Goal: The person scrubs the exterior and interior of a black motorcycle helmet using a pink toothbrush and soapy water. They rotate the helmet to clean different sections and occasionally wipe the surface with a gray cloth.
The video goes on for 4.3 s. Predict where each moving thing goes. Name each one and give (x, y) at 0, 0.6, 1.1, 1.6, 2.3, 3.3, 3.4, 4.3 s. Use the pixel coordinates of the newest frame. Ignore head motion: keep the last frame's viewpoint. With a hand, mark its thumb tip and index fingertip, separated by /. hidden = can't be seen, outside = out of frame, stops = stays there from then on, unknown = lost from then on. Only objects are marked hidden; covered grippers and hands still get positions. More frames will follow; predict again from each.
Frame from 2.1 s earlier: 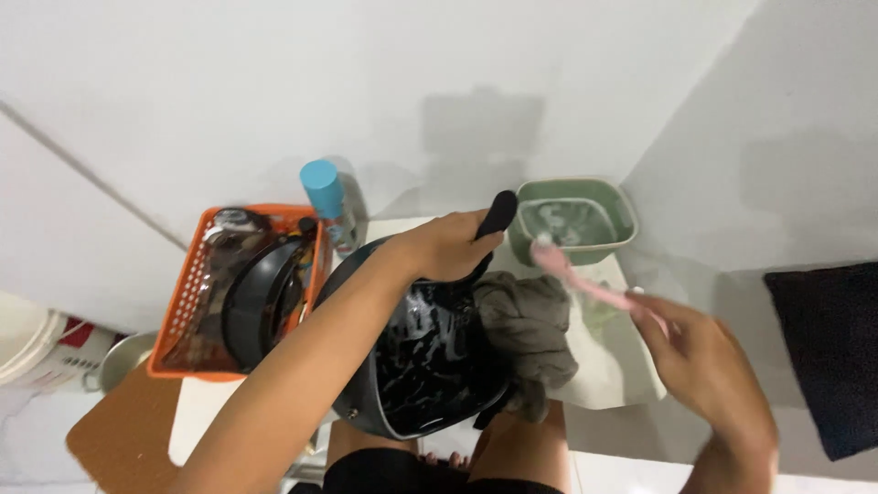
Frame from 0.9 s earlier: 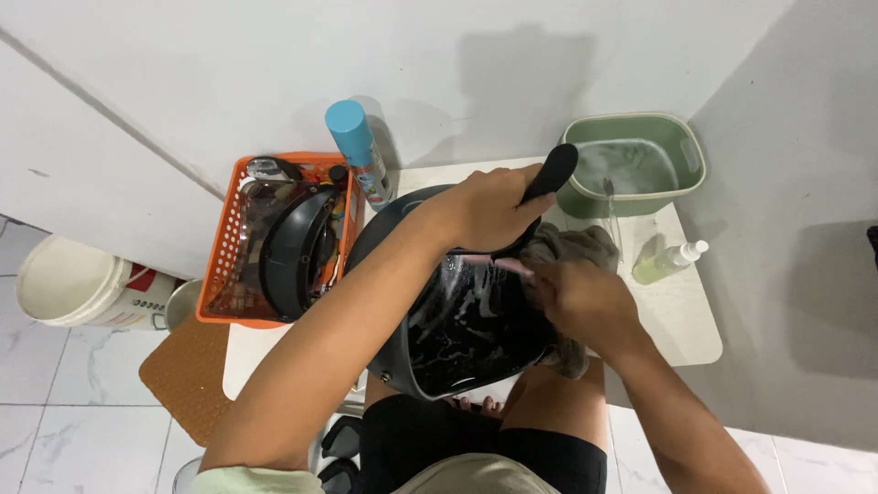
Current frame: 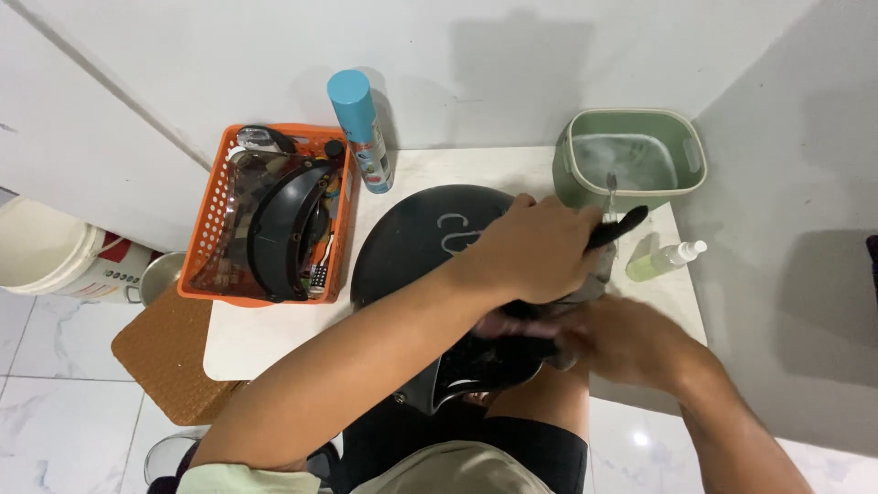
black motorcycle helmet: (446, 291) (443, 289) (442, 283) (438, 291) (434, 288) (428, 290) stops
pink toothbrush: (527, 328) (476, 330) (450, 309) (454, 286) (469, 269) (491, 256) (457, 271) (482, 253)
left hand: (596, 251)/(587, 236) (579, 228)/(579, 202) (545, 191)/(548, 181) (537, 184)/(537, 197) (543, 183)/(534, 203) (546, 181)/(534, 203) (544, 178)/(529, 204) (539, 184)/(536, 204)
right hand: (561, 333)/(551, 340) (499, 334)/(509, 348) (486, 311)/(465, 312) (481, 287)/(477, 296) (493, 292)/(499, 298) (496, 251)/(516, 273) (479, 265)/(511, 286) (502, 262)/(514, 285)

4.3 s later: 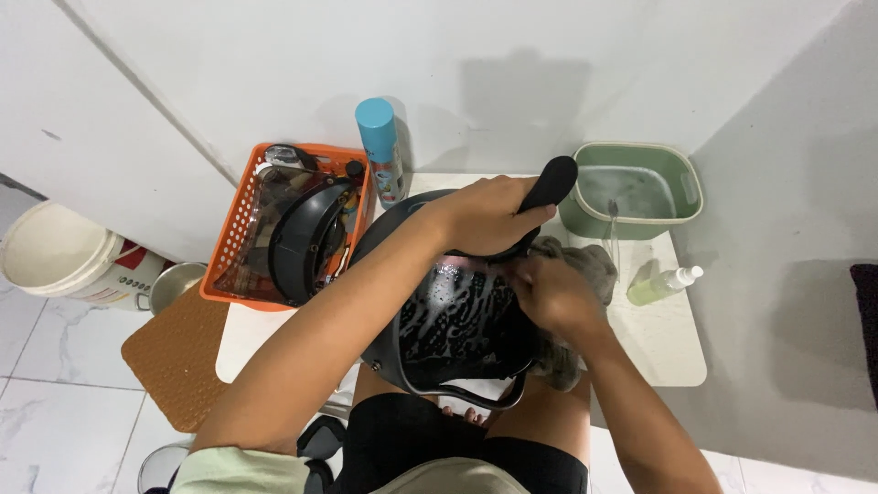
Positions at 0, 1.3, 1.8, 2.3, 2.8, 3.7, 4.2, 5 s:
pink toothbrush: (491, 265) (489, 383) (481, 333) (519, 317) (539, 304) (516, 297) (540, 296) (544, 327)
left hand: (546, 200)/(543, 219) (584, 265)/(567, 264) (569, 246)/(567, 231) (573, 225)/(557, 228) (571, 221)/(555, 231) (564, 196)/(545, 221) (572, 205)/(547, 228) (579, 244)/(568, 238)
right hand: (510, 274)/(521, 296) (537, 382)/(488, 383) (506, 336)/(509, 345) (548, 334)/(540, 335) (586, 332)/(588, 340) (552, 324)/(561, 329) (582, 323)/(587, 336) (600, 316)/(601, 324)

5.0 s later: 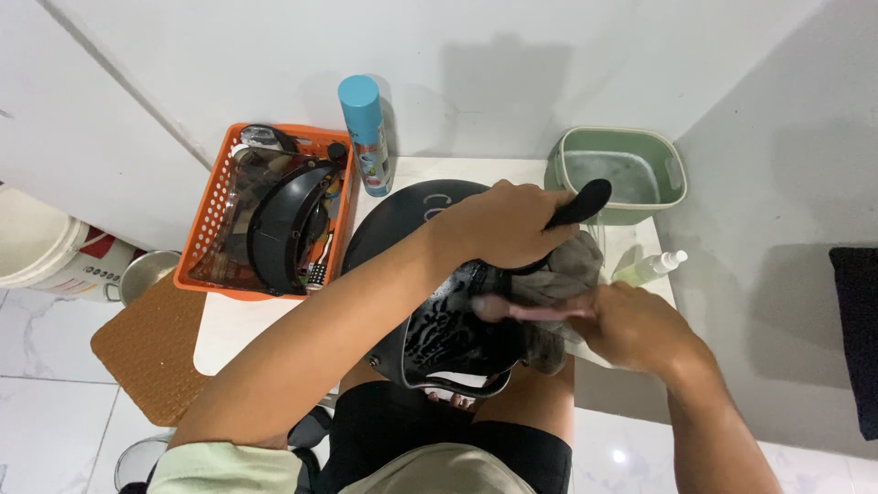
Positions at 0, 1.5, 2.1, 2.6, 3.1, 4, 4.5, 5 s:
pink toothbrush: (535, 313) (493, 353) (513, 335) (503, 303) (505, 282) (520, 295) (461, 288) (449, 276)
left hand: (574, 229)/(562, 223) (575, 236)/(562, 231) (569, 219)/(555, 222) (555, 193)/(544, 209) (545, 195)/(534, 209) (543, 188)/(523, 207) (558, 206)/(538, 218) (548, 198)/(541, 204)
right hand: (591, 301)/(591, 310) (537, 349)/(532, 352) (559, 339)/(540, 333) (519, 355)/(521, 300) (535, 319)/(528, 295) (545, 328)/(535, 313) (476, 292)/(455, 280) (455, 276)/(460, 288)

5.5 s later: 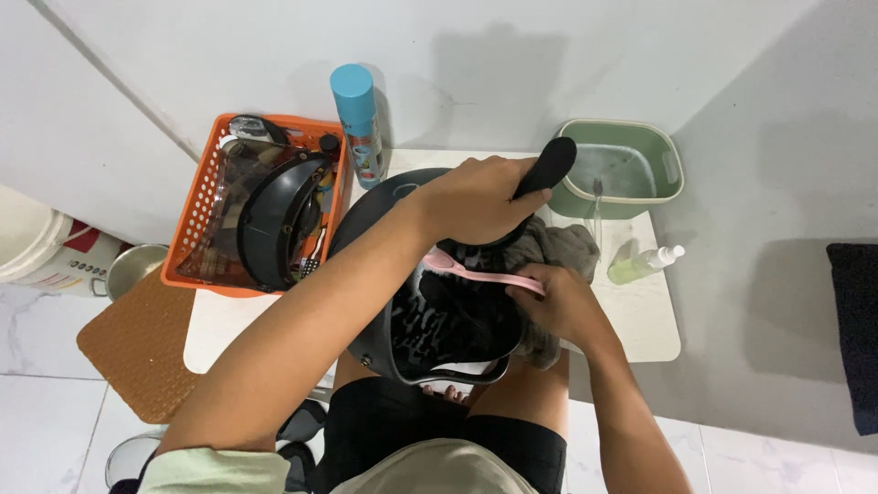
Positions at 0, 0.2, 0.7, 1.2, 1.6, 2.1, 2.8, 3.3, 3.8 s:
pink toothbrush: (484, 276) (482, 273) (511, 287) (526, 303) (533, 317) (527, 280) (543, 345) (518, 339) (547, 321)
left hand: (543, 189)/(526, 207) (545, 193)/(528, 211) (545, 199)/(527, 211) (567, 207)/(541, 219) (556, 204)/(541, 217) (555, 202)/(538, 209) (570, 209)/(554, 208) (569, 219)/(552, 221) (567, 205)/(552, 209)
right hand: (514, 295)/(511, 288) (507, 296)/(509, 293) (554, 295)/(538, 290) (564, 306)/(565, 322) (575, 315)/(571, 332) (558, 291)/(571, 311) (583, 339)/(572, 349) (555, 328)/(545, 331) (590, 308)/(579, 309)

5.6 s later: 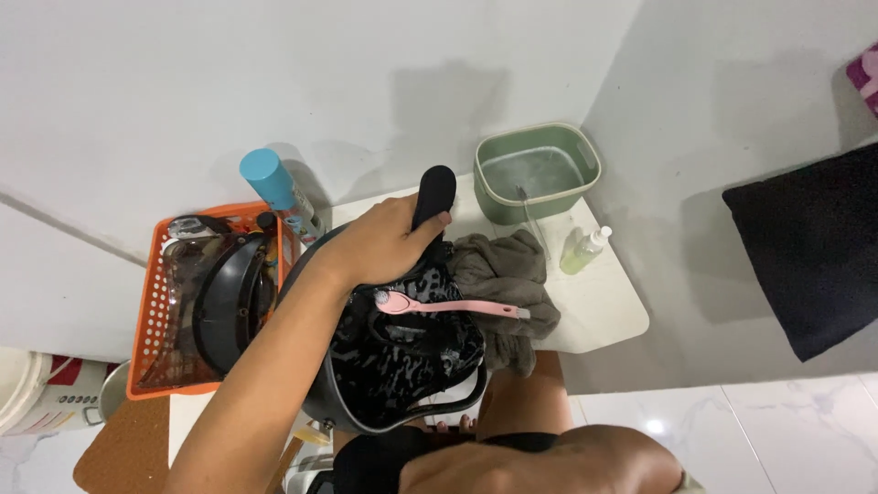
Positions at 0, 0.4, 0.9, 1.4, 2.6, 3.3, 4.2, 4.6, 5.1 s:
black motorcycle helmet: (388, 329) (386, 325) (368, 331) stops
pink toothbrush: (453, 306) (453, 306) (423, 311) (456, 305) (427, 291) (410, 305) (417, 313) (422, 309) (428, 303)
left hand: (443, 211)/(438, 227) (436, 211)/(444, 222) (431, 219)/(446, 213) (435, 220)/(444, 225) (441, 224)/(444, 226) (435, 215)/(446, 211) (425, 203)/(430, 223) (428, 207)/(439, 211) (428, 209)/(437, 205)
right hand: outside outside/(420, 489) (461, 305)/(458, 287) (483, 310)/(474, 309) (453, 302)/(460, 316) (433, 312)/(433, 310) (442, 306)/(440, 314) (452, 291)/(470, 304) (449, 297)/(472, 320)

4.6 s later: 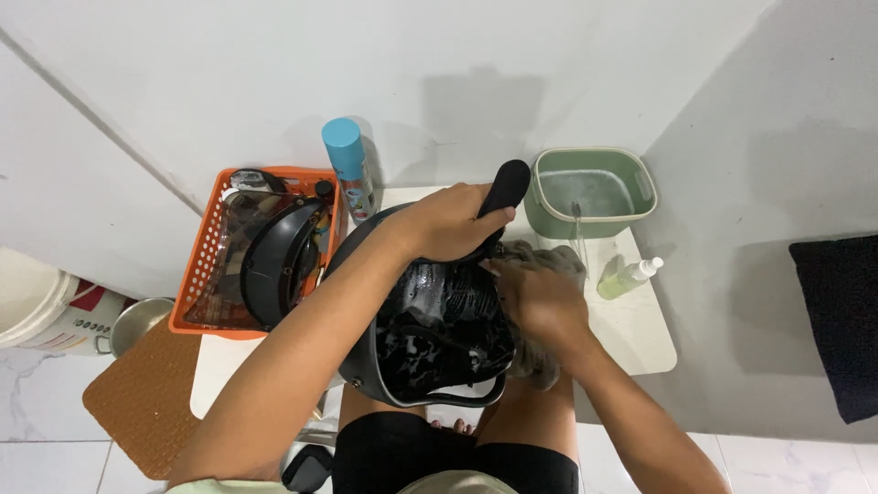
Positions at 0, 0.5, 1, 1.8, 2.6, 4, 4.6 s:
pink toothbrush: (474, 303) (483, 298) (492, 293) (507, 315) (503, 320) (547, 353) (541, 356)
left hand: (508, 205)/(510, 213) (508, 207)/(509, 206) (514, 214)/(515, 224) (525, 230)/(525, 228) (536, 239)/(526, 241) (534, 240)/(519, 246) (534, 239)/(516, 244)
right hand: (503, 293)/(515, 309) (499, 297)/(516, 325) (524, 323)/(529, 332) (544, 337)/(541, 345) (535, 323)/(545, 338) (591, 346)/(570, 352) (584, 356)/(559, 363)

